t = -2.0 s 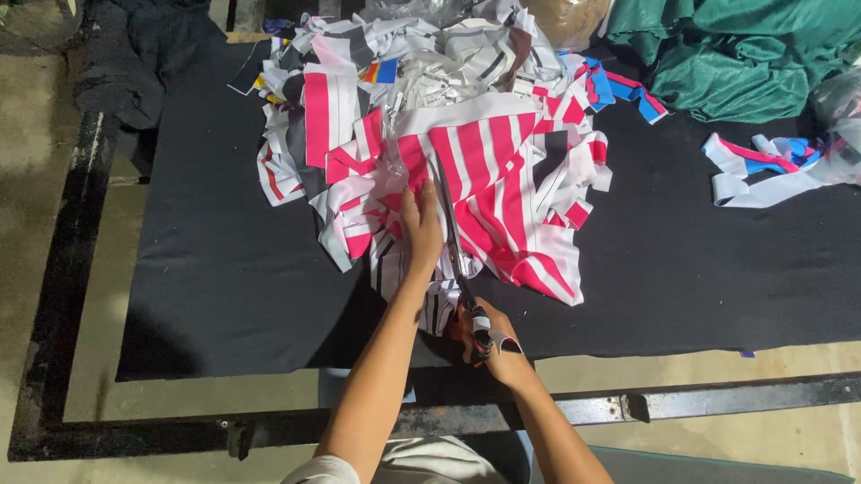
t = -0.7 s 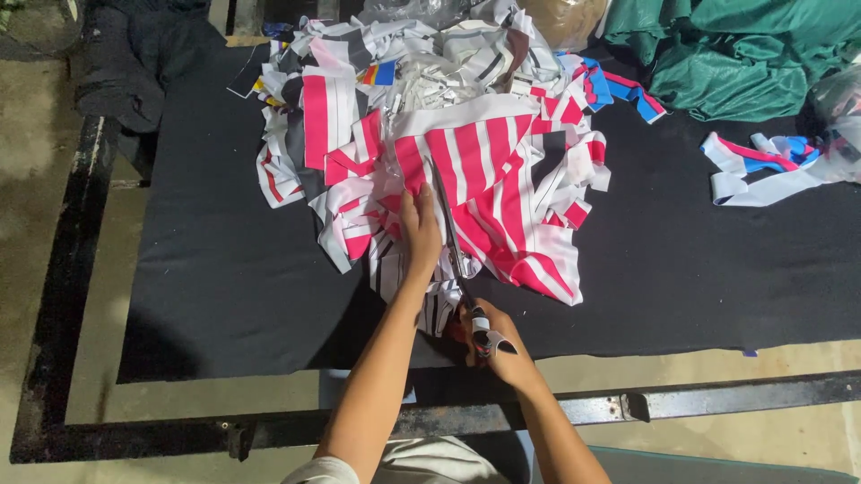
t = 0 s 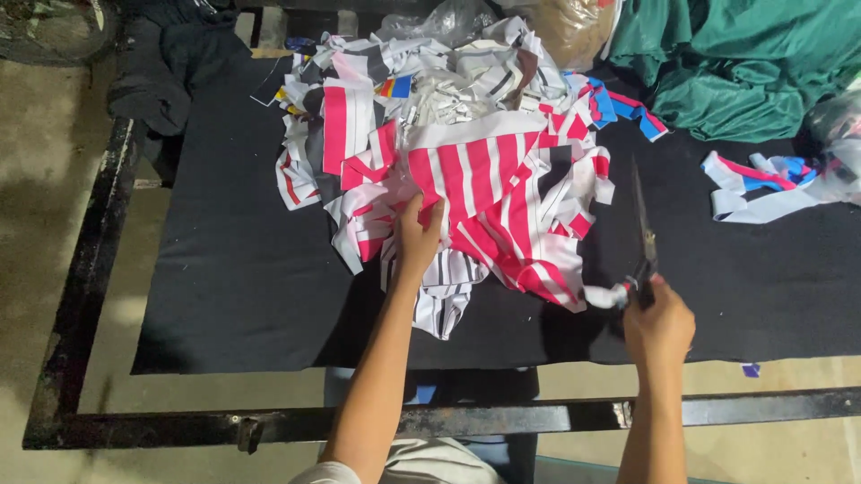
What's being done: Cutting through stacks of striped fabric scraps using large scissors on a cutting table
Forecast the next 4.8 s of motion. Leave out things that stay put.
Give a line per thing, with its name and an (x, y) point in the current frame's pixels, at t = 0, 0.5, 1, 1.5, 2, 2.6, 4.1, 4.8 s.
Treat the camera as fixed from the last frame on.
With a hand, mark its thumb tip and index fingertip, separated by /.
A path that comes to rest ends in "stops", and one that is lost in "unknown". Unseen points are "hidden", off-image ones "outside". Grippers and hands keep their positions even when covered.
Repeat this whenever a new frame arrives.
large black scissors: (647, 255) (642, 249) (646, 246) (646, 246) (646, 246) (646, 246) (643, 241) (614, 235)
large pink-and-white striped fabric: (495, 204) (496, 208) (496, 236) (614, 49) (504, 168) (509, 184) (506, 196) (500, 204)
left hand: (448, 201)/(435, 198) (437, 200)/(424, 187) (436, 239)/(437, 211) (474, 68)/(483, 17) (448, 201)/(428, 176) (451, 204)/(450, 185) (451, 203)/(424, 192) (452, 199)/(433, 202)
right hand: (631, 286)/(649, 283) (610, 274)/(632, 263) (571, 298)/(566, 272) (735, 133)/(732, 121) (556, 250)/(551, 218) (501, 294)/(512, 247) (628, 280)/(648, 280) (601, 240)/(597, 246)

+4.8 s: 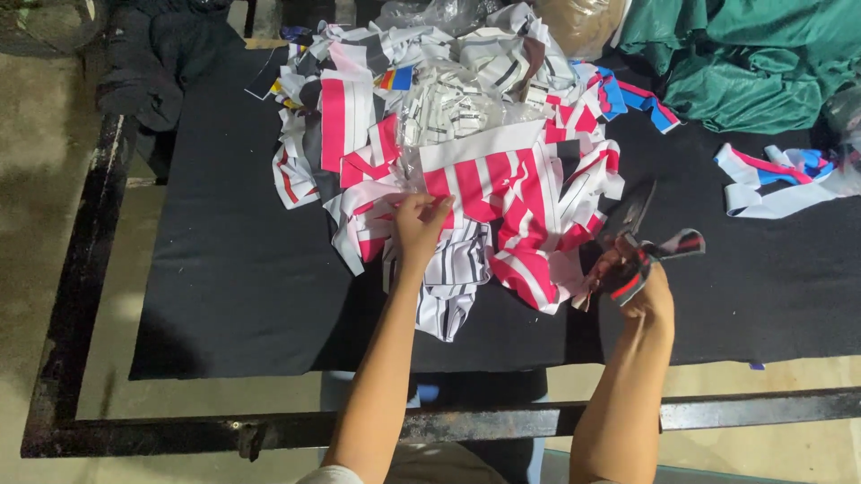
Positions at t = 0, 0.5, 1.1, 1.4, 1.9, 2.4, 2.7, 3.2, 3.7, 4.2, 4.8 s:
large black scissors: (627, 235) (660, 207) (516, 314) (496, 326) (485, 298) (480, 277) stops
left hand: (455, 198)/(435, 200) (460, 204)/(440, 200) (444, 197)/(440, 189) (440, 196)/(426, 165) (440, 198)/(415, 165) (443, 191)/(415, 159) stops
right hand: (611, 239)/(607, 245) (653, 244)/(625, 230) (547, 379)/(493, 337) (528, 385)/(478, 355) (492, 342)/(470, 324) (476, 314)/(466, 322) (467, 318)/(461, 314) (460, 317)/(461, 311) (465, 316)/(466, 308) stops

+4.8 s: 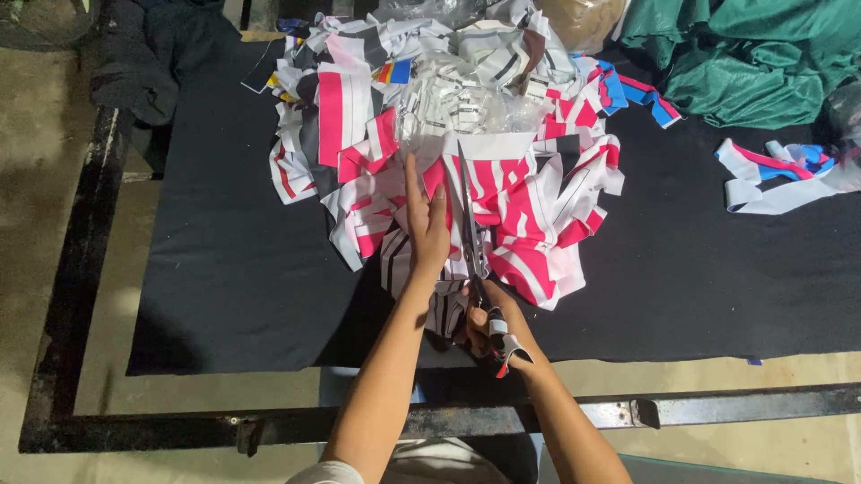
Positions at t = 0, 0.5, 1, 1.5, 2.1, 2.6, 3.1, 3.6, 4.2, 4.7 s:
left hand: (439, 185)/(407, 154) (438, 185)/(406, 154) (437, 183)/(404, 153) (435, 184)/(402, 153) (437, 185)/(404, 155) (437, 185)/(406, 155) (435, 184)/(404, 156) (431, 184)/(409, 169) (425, 180)/(434, 208) (455, 185)/(459, 205)
right hand: (463, 309)/(458, 301) (465, 305)/(461, 302) (464, 305)/(462, 302) (463, 306)/(462, 302) (464, 303)/(463, 299) (463, 304)/(463, 303) (468, 305)/(464, 306) (480, 311)/(483, 320) (472, 326)/(489, 344) (477, 332)/(489, 342)

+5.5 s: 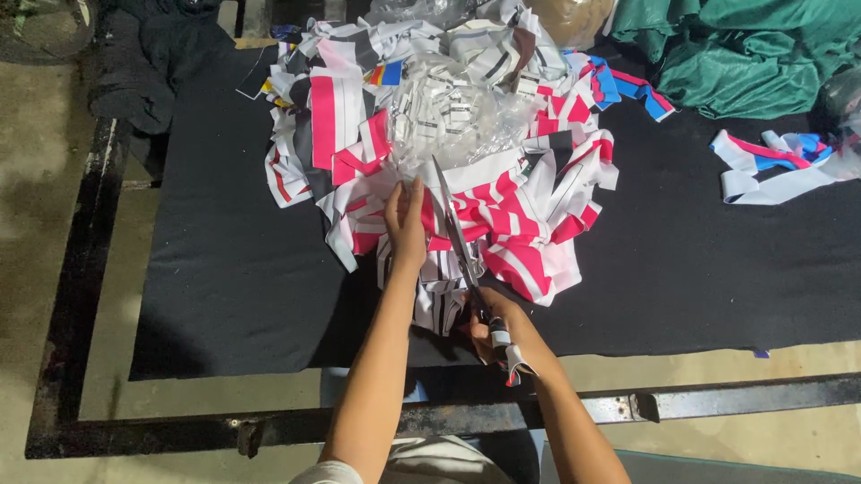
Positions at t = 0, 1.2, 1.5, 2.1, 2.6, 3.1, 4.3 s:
left hand: (419, 184)/(406, 185) (417, 193)/(426, 191) (417, 190)/(427, 188) (416, 192)/(425, 188) (418, 191)/(426, 184) (417, 192)/(429, 187) (427, 198)/(435, 189)
right hand: (455, 334)/(463, 325) (454, 321)/(455, 309) (458, 319)/(457, 310) (459, 313)/(454, 305) (461, 313)/(457, 308) (463, 318)/(460, 304) (464, 305)/(461, 302)

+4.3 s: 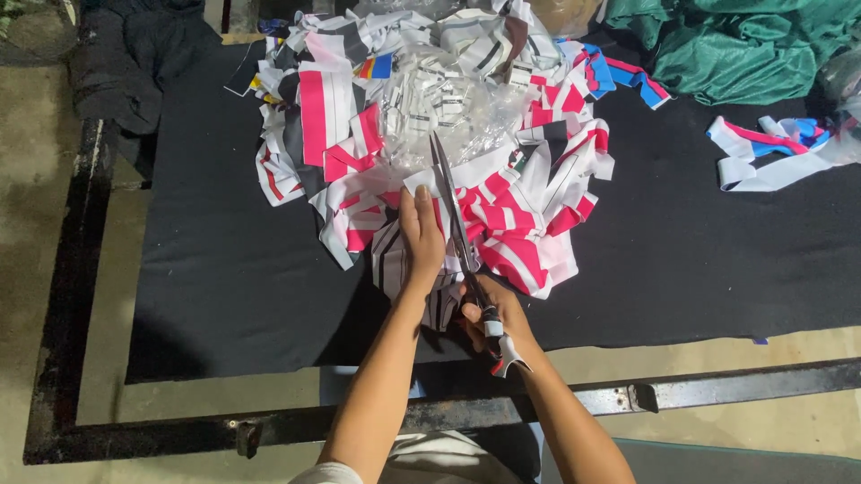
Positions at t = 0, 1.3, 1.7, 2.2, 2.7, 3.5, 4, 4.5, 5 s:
large black scissors: (463, 255) (569, 212) (583, 214) stops
small pink-and-white fabric strip: hidden (430, 214) (440, 221) (474, 225) (515, 219) (496, 221) (507, 241) (483, 246) (490, 238)
left hand: (419, 195)/(427, 185) (415, 192)/(421, 187) (448, 194)/(443, 194) (484, 215)/(471, 191) (485, 232)/(483, 190) (494, 229)/(498, 191) (500, 246)/(484, 238) (474, 233)/(464, 189) (493, 253)/(489, 216)
right hand: (458, 303)/(456, 300) (570, 258)/(585, 243) (596, 211)/(609, 181) (478, 240)/(480, 245) (564, 199)/(563, 203) (499, 226)/(497, 219) (557, 212)/(545, 216) (503, 229)/(511, 207) (508, 224)/(510, 224)

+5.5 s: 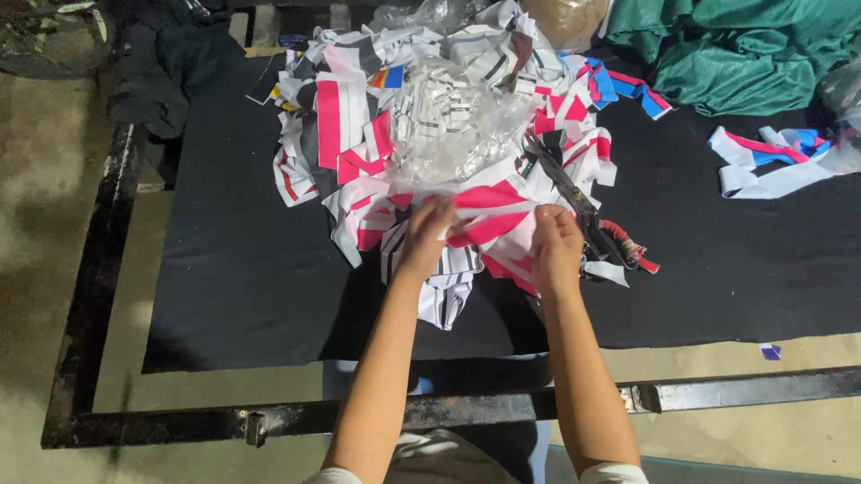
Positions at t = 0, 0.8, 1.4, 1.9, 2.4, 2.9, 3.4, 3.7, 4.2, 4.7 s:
large black scissors: (584, 208) (584, 208) (584, 208) (578, 206) (578, 186) (548, 173) (548, 171) (510, 163) (499, 155) (497, 157)
small pink-and-white fabric strip: (498, 230) (644, 71) (585, 146) (595, 149) stops
left hand: (450, 204)/(454, 212) (471, 208)/(476, 205) (474, 216)/(478, 203) (478, 219)/(483, 210) (483, 220)/(491, 212) (527, 273)/(520, 228) (519, 252)/(500, 247) (487, 220)/(482, 234) (477, 215)/(471, 237) (476, 218)/(467, 235)
right hand: (540, 210)/(537, 213) (678, 58)/(669, 70) (609, 143)/(610, 141) (570, 230)/(606, 222) (574, 213)/(598, 210) (535, 223)/(531, 223) (532, 228)/(522, 243) (507, 234)/(505, 225) (531, 208)/(555, 190) (530, 207)/(527, 199)

